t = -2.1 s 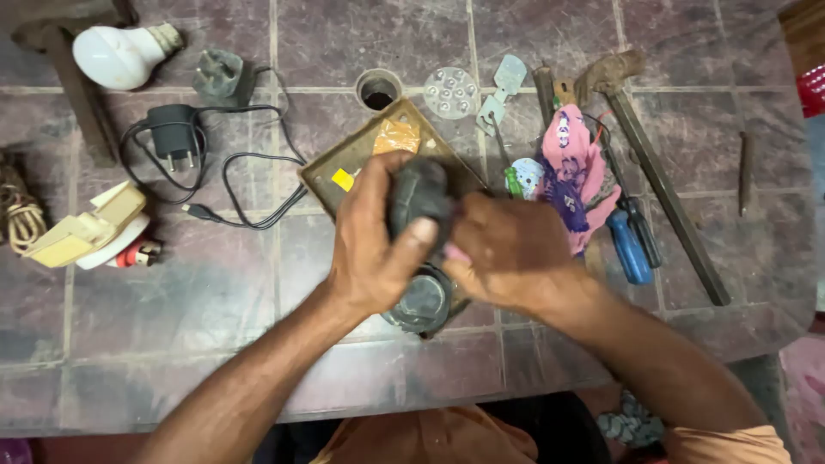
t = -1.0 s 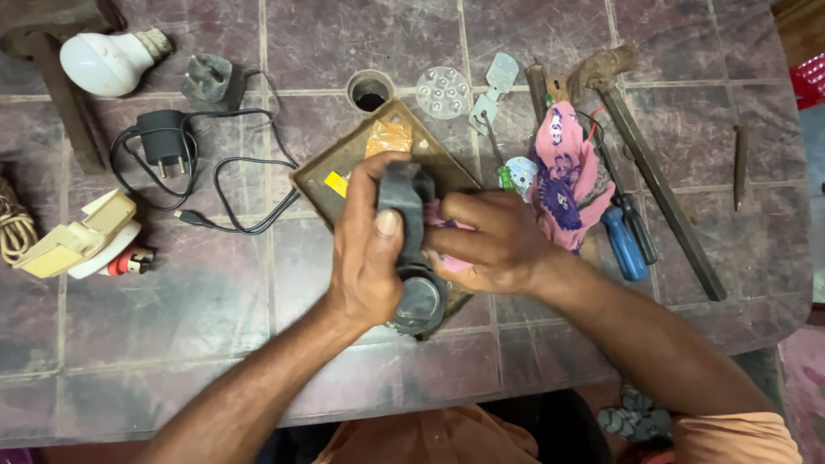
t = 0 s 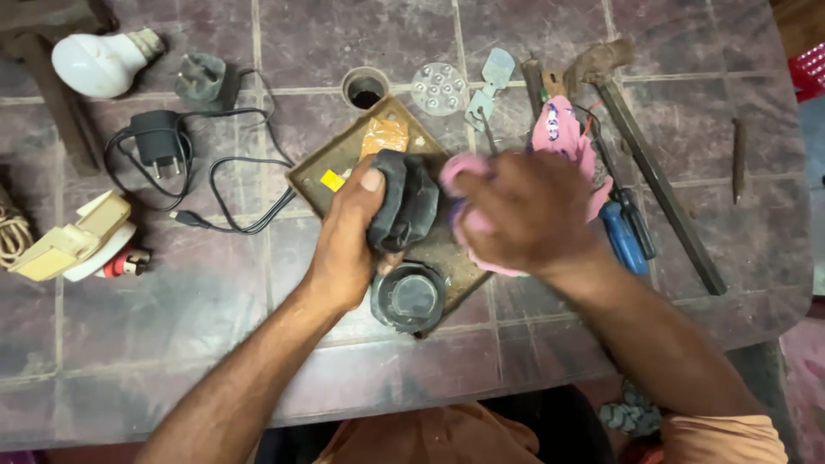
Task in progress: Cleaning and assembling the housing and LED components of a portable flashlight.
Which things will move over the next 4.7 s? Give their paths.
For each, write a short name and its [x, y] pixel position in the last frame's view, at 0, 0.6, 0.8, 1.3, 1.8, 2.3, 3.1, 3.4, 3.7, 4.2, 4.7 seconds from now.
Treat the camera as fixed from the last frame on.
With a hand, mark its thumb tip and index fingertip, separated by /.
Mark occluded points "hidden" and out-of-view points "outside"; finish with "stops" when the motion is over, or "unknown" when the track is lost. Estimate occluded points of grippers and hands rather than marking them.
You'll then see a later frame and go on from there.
black plastic ring housing: [404, 202] [401, 201] [396, 206] [405, 214] [401, 210] [402, 212] [420, 218] [428, 207] [411, 222] [415, 226] [386, 187]
pink patterned cloth: [541, 180] [543, 186] [545, 187] [521, 204] [538, 180] [552, 186] [553, 187] [556, 184] [549, 179] [544, 172] [513, 204]
left hand: [369, 175]/[410, 187] [384, 202]/[416, 143] [371, 199]/[419, 163] [377, 213]/[435, 167] [387, 207]/[425, 169] [373, 204]/[421, 170] [433, 276]/[414, 168] [454, 255]/[424, 189] [380, 208]/[417, 149] [421, 273]/[428, 163] [383, 217]/[402, 124]
right hand: [461, 200]/[452, 185] [429, 244]/[432, 228] [423, 259]/[420, 239] [497, 179]/[519, 155] [444, 223]/[434, 206] [430, 255]/[416, 236] [429, 279]/[440, 267] [438, 246]/[432, 221] [451, 237]/[442, 224] [457, 223]/[451, 199] [497, 182]/[498, 176]

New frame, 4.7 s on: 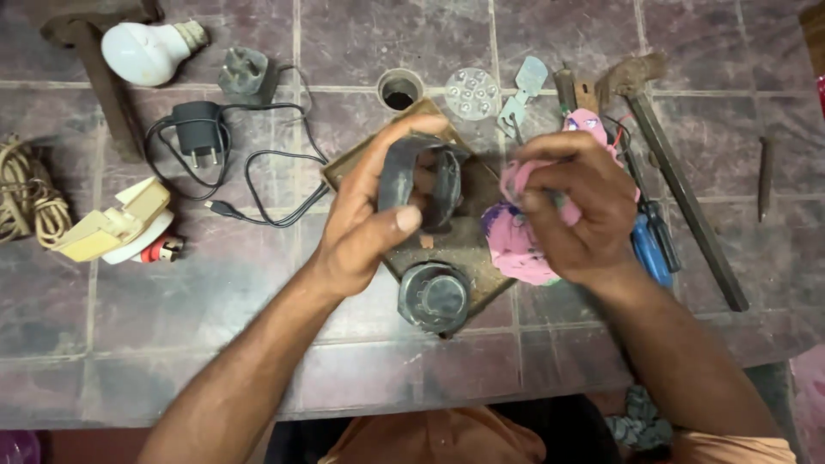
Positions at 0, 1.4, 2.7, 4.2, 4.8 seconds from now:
black plastic ring housing: [420, 183] [425, 193] [430, 187] [427, 208] [420, 205]
pink patterned cloth: [541, 206] [579, 190] stops
left hand: [419, 212]/[437, 122] [417, 223]/[449, 157] [434, 201]/[439, 152] [433, 207]/[445, 164] [427, 208]/[440, 171]
right hand: [527, 184]/[528, 178] [454, 253]/[433, 223] [462, 220]/[448, 183] [460, 222]/[458, 201] [458, 241]/[441, 216]

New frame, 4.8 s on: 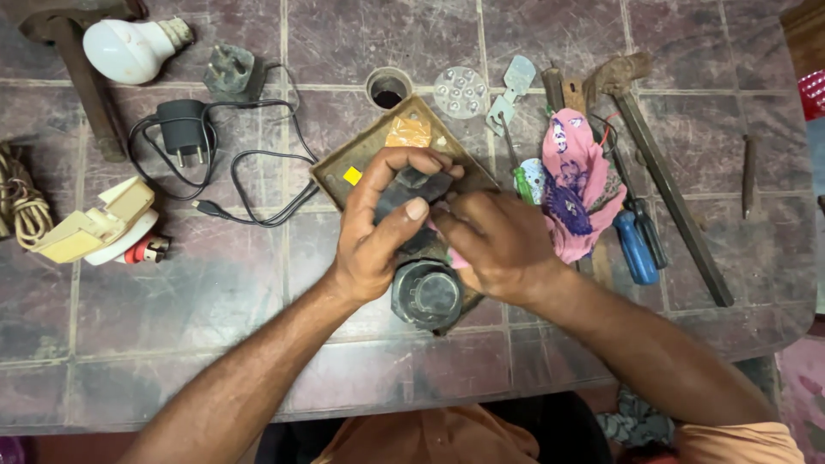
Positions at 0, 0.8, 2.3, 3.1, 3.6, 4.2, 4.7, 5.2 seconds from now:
black plastic ring housing: [412, 204] [436, 218] [451, 186] [426, 195] [404, 186] [420, 197] [425, 206] [437, 212]
pink patterned cloth: [571, 189] [577, 191] [574, 183] [579, 190] [571, 201] [601, 169] stops
green-handled screwdriver: [520, 175] [520, 175] [520, 175] [520, 175] [520, 175] [555, 151] [753, 121] [566, 194]
left hand: [420, 206]/[432, 169] [438, 232]/[445, 194] [401, 185]/[445, 127] [427, 186]/[423, 138] [353, 146]/[419, 132] [361, 150]/[442, 152] [390, 166]/[453, 186] [406, 172]/[451, 187]
right hand: [452, 240]/[434, 214] [443, 277]/[426, 256] [473, 227]/[476, 209] [455, 267]/[443, 244] [568, 189]/[569, 162] [576, 147]/[547, 138] [732, 115]/[725, 94] [533, 196]/[539, 184]

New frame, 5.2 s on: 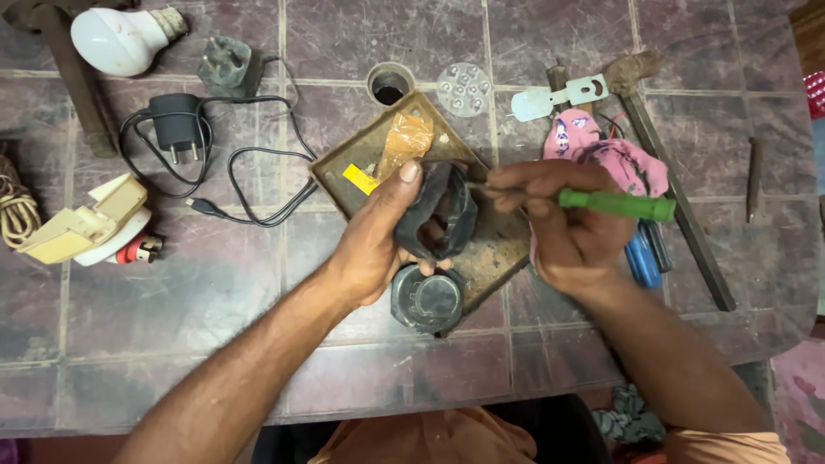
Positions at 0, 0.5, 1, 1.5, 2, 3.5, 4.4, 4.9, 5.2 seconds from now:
black plastic ring housing: [437, 210] [439, 211] [437, 210] [432, 218] [437, 226] [435, 161] [481, 199] [618, 134] [507, 161]
black plastic cup-shaped housing: [427, 298] [427, 298] [427, 298] [427, 298] [427, 298] [427, 298] [427, 298] [455, 230] [447, 158]
green-handled screwdriver: [586, 200] [537, 227] [555, 224] [555, 241] [534, 253] [567, 242] [570, 261] hidden hidden
left hand: [406, 169]/[451, 185] [411, 166]/[453, 183] [398, 164]/[453, 187] [394, 151]/[464, 201] [406, 163]/[466, 209] [435, 190]/[424, 99] [473, 231]/[451, 150] [467, 278]/[464, 213] [450, 190]/[439, 136]
right hand: [535, 196]/[542, 184] [500, 203]/[511, 200] [521, 203]/[517, 202] [506, 211]/[515, 212] [487, 247]/[495, 212] [499, 214]/[501, 213] [474, 246]/[502, 178] [610, 170]/[630, 85] [499, 202]/[538, 116]

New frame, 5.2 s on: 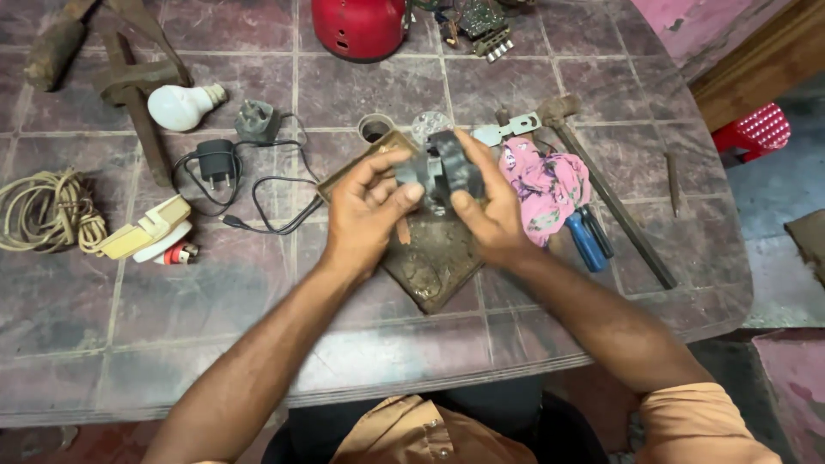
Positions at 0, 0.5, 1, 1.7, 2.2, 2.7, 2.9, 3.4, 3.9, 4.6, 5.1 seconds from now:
black plastic ring housing: [455, 168] [473, 164] [438, 197] [339, 147] [337, 147] [333, 145] [337, 146] [345, 151] [360, 161] [377, 173] [395, 181]
black plastic cup-shaped housing: [416, 175] [385, 165] [395, 198] [336, 191] [334, 187] [330, 187] [333, 189] [335, 193] [350, 201] [363, 209] [378, 221]
pink patterned cloth: [544, 188] [544, 188] [544, 188] [544, 188] [544, 188] [544, 188] [544, 188] [617, 133] [562, 146] [569, 126] [569, 126]
green-handled screwdriver: hidden hidden [465, 184] [411, 214] [373, 235] stops
pale metal hasp: [507, 129] [507, 129] [507, 129] [507, 129] [507, 129] [507, 129] [507, 129] [507, 129] [507, 129] [514, 137] [584, 113]
rusty metal tray: [412, 223] [412, 223] [412, 223] [412, 223] [412, 223] [381, 233] stops
left hand: [417, 190]/[407, 155] [363, 153]/[381, 142] [436, 221]/[397, 175] [304, 135]/[312, 119] [305, 133]/[317, 121] [288, 130]/[311, 118] [292, 133]/[314, 122] [305, 138]/[325, 125] [326, 144]/[344, 131] [342, 151]/[362, 149] [365, 156]/[389, 158]
right hand: [454, 198]/[471, 135] [466, 189]/[486, 123] [431, 248]/[446, 158] [453, 249]/[450, 230] [472, 192]/[466, 187] [453, 231]/[451, 212] [481, 221]/[479, 193] [673, 108]/[665, 96] [576, 149]/[587, 144] [529, 148]/[529, 134] [595, 108]/[600, 107]

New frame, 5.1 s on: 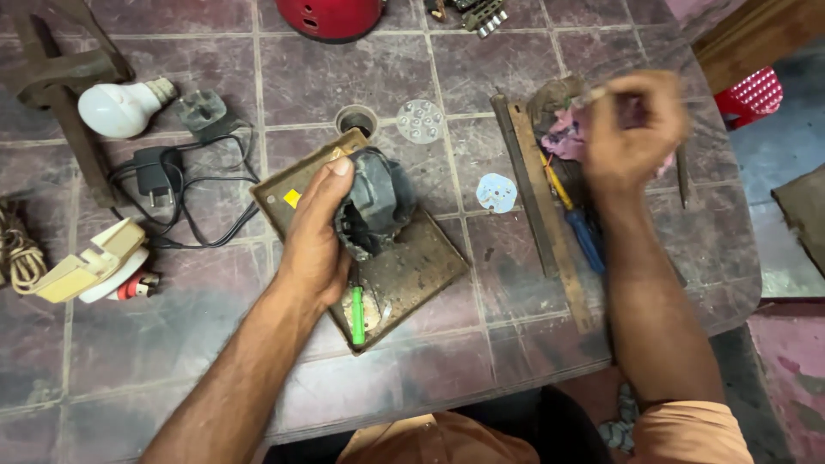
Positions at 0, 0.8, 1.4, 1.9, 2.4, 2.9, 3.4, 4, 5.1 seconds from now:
black plastic ring housing: [379, 191] [371, 189] [458, 197] [456, 206] [453, 211] [461, 217] [460, 202] [459, 218] [445, 202]
black plastic cup-shaped housing: [362, 232] [354, 230] [388, 226] [400, 214] [406, 217] [418, 225] [417, 221] [423, 230] [413, 219]
pale metal hasp: [593, 97] [461, 233] hidden hidden hidden hidden [465, 255] stops
left hand: [342, 165]/[370, 163] [331, 163]/[364, 160] [361, 180]/[396, 182] [423, 250]/[404, 167] [438, 259]/[417, 173] [446, 264]/[425, 178] [443, 257]/[411, 165] [438, 269]/[434, 197] [423, 223]/[411, 173]
right hand: [604, 90]/[611, 89] [469, 233]/[477, 214] [453, 246]/[455, 144] [447, 267]/[443, 167] [431, 259]/[441, 180] [434, 264]/[446, 178] [466, 250]/[461, 138] [468, 258]/[460, 172] [454, 288]/[445, 156]

